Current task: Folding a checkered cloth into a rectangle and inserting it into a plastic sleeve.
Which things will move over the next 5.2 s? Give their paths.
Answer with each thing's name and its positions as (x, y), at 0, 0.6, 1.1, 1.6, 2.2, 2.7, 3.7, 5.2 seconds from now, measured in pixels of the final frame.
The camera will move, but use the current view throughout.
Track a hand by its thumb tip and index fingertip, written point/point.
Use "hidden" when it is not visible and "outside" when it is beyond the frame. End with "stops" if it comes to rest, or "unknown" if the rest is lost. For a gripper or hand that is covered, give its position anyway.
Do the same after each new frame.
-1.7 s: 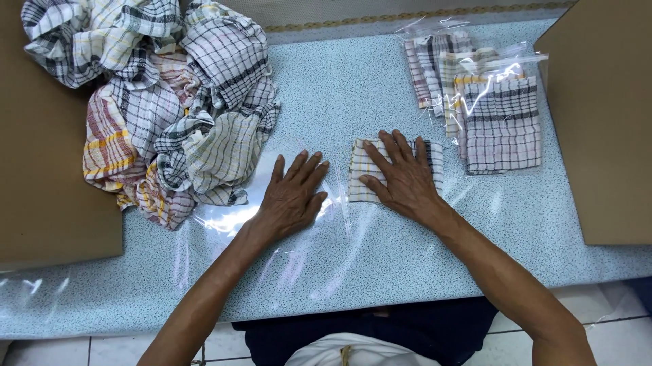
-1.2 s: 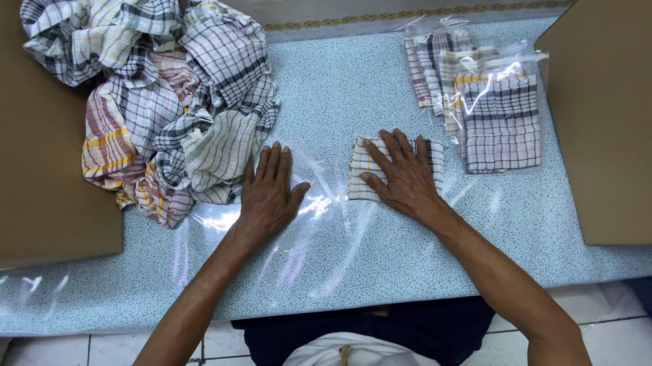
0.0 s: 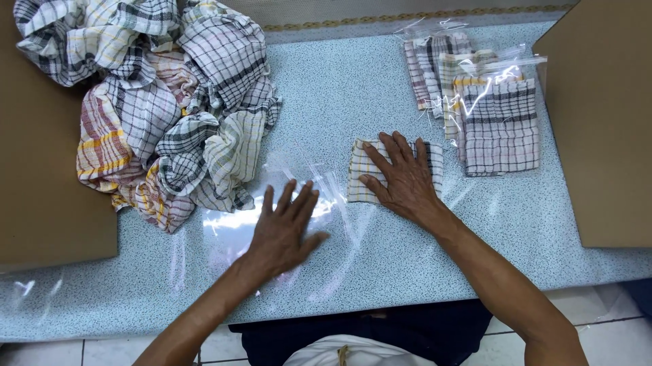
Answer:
clear plastic sleeve: (273, 208) (270, 215) (286, 198) (291, 195) stops
left hand: (331, 233)/(319, 195) (331, 236)/(314, 197) (316, 172)/(311, 146) (323, 160)/(309, 130) (334, 173)/(326, 145) (320, 167)/(307, 135) (309, 139)/(299, 118) (296, 133)/(292, 111)
right hand: (361, 176)/(363, 145) (363, 175)/(365, 148) (366, 173)/(368, 142) (360, 179)/(366, 149) (362, 175)/(368, 145) (362, 173)/(369, 143) (353, 187)/(348, 162) (311, 156)/(314, 123)

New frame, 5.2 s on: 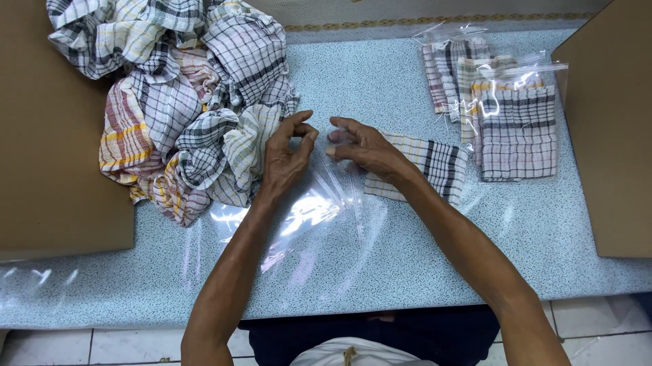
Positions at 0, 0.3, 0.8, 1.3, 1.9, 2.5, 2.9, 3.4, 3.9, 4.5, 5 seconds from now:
folded white checkered cloth with dark stripes: (418, 169) (418, 169) (418, 169) (418, 169) (418, 169) (418, 169) (418, 169) (420, 171) (421, 172) (418, 170) (403, 178)
left hand: (313, 132)/(310, 111) (321, 140)/(321, 122) (329, 148)/(334, 132) (336, 151)/(335, 136) (337, 155)/(343, 141) (331, 162)/(360, 161) (337, 170)/(337, 170) (350, 170)/(343, 169) (351, 169)/(347, 167) (354, 171)/(350, 166) (342, 174)/(349, 168)
right hand: (329, 155)/(331, 123) (345, 166)/(337, 141) (338, 162)/(337, 145) (349, 156)/(347, 155) (347, 162)/(348, 146) (344, 175)/(350, 135) (345, 171)/(353, 130) (389, 144)/(373, 123) (399, 145)/(394, 136) (406, 136)/(403, 133) (384, 147)/(381, 141)

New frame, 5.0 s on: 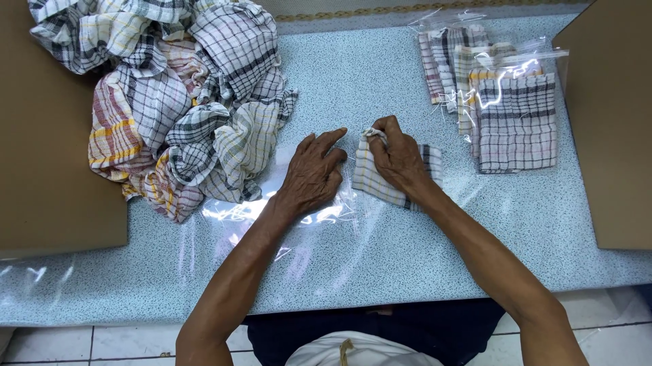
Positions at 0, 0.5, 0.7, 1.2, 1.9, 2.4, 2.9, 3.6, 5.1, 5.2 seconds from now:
folded white checkered cloth with dark stripes: (397, 171) (393, 176) (392, 174) (387, 180) (386, 183) (384, 186) (379, 184) (378, 185) (361, 185) (361, 185)
left hand: (335, 167)/(343, 162) (332, 170)/(339, 164) (332, 169)/(338, 166) (331, 166)/(338, 165) (333, 166)/(338, 165) (335, 165)/(340, 165) (318, 153)/(332, 132) (327, 158)/(331, 136) (334, 154)/(338, 142) (334, 155)/(339, 143)
right hand: (379, 140)/(376, 133) (367, 140)/(362, 128) (362, 150)/(365, 143) (354, 208)/(337, 186) (368, 156)/(368, 144) (358, 157)/(366, 157) (344, 159)/(356, 147) (348, 174)/(342, 155) (333, 218)/(318, 186) (335, 213)/(323, 184)

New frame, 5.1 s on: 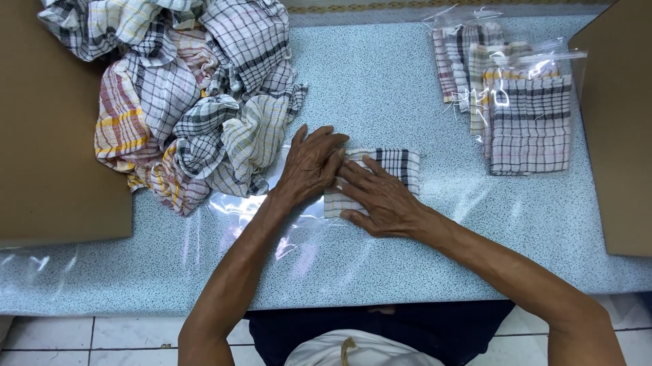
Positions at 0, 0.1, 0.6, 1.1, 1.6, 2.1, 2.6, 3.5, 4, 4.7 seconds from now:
folded white checkered cloth with dark stripes: (372, 183) (372, 183) (363, 182) (360, 182) (364, 179) (395, 168) (384, 172) (373, 168) (370, 171) (365, 161)
clear plastic sleeve: (321, 185) (321, 185) (321, 184) (321, 184) (327, 175) (353, 153) stops
left hand: (344, 151)/(348, 139) (345, 152)/(349, 140) (347, 148)/(348, 138) (344, 145)/(348, 135) (336, 135)/(334, 122) (322, 133)/(321, 114) (330, 142)/(329, 121) (331, 141)/(327, 120) stops
right hand: (341, 215)/(327, 183) (344, 211)/(332, 181) (344, 207)/(328, 187) (338, 218)/(319, 190) (337, 185)/(338, 190) (376, 167)/(370, 170) (381, 194)/(369, 176) (374, 197)/(364, 176) (369, 203)/(359, 179) (351, 194)/(348, 168)

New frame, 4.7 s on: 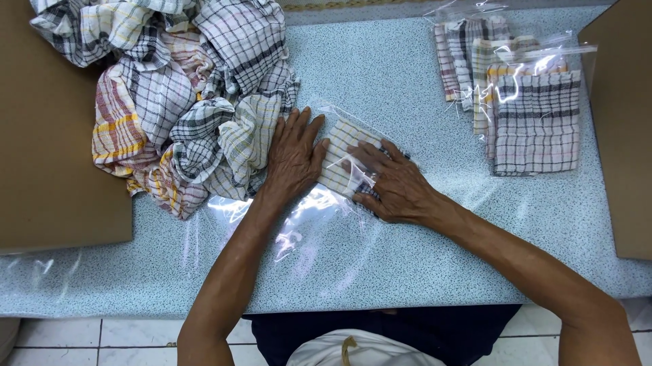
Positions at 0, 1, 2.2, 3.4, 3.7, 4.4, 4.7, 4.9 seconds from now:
folded white checkered cloth with dark stripes: (363, 164) (355, 159) (350, 154) (345, 150) (341, 148) (353, 154) stops
left hand: (328, 139)/(323, 117) (319, 134)/(319, 111) (286, 124)/(290, 101) (316, 138)/(304, 106) (315, 138)/(303, 103) (331, 153)/(316, 118) stops
right hand: (349, 197)/(346, 170) (351, 187)/(339, 165) (345, 197)/(332, 165) (348, 199)/(338, 169) (348, 192)/(332, 165) (380, 194)/(374, 179) (403, 162)/(402, 146) (398, 157)/(398, 142)

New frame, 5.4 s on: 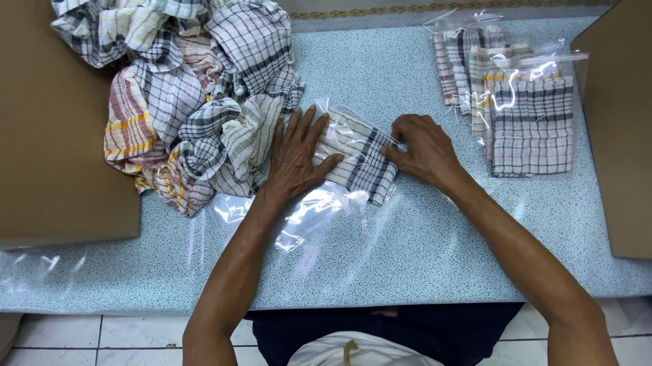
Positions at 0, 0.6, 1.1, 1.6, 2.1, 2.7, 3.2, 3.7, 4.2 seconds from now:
folded white checkered cloth with dark stripes: (354, 156) (369, 142) (376, 121) (374, 121) (380, 129) (378, 152) (367, 160) stops
clear plastic sleeve: (352, 153) (369, 142) (374, 117) (373, 116) (378, 119) (376, 143) (367, 155) stops
left hand: (343, 158)/(327, 117) (336, 132)/(346, 127) (340, 130)/(336, 118) (340, 124)/(341, 108) (346, 132)/(346, 102) (336, 119)/(334, 94) (331, 136)/(335, 109) (330, 141)/(337, 121) (334, 152)/(333, 122)
right hand: (385, 150)/(396, 144) (384, 120)/(392, 74) (398, 101)/(395, 84) (433, 83)/(413, 74) (437, 85)/(425, 76) (410, 96)/(399, 100) (358, 164)/(347, 139) (353, 173)/(346, 144) (401, 152)/(404, 121)

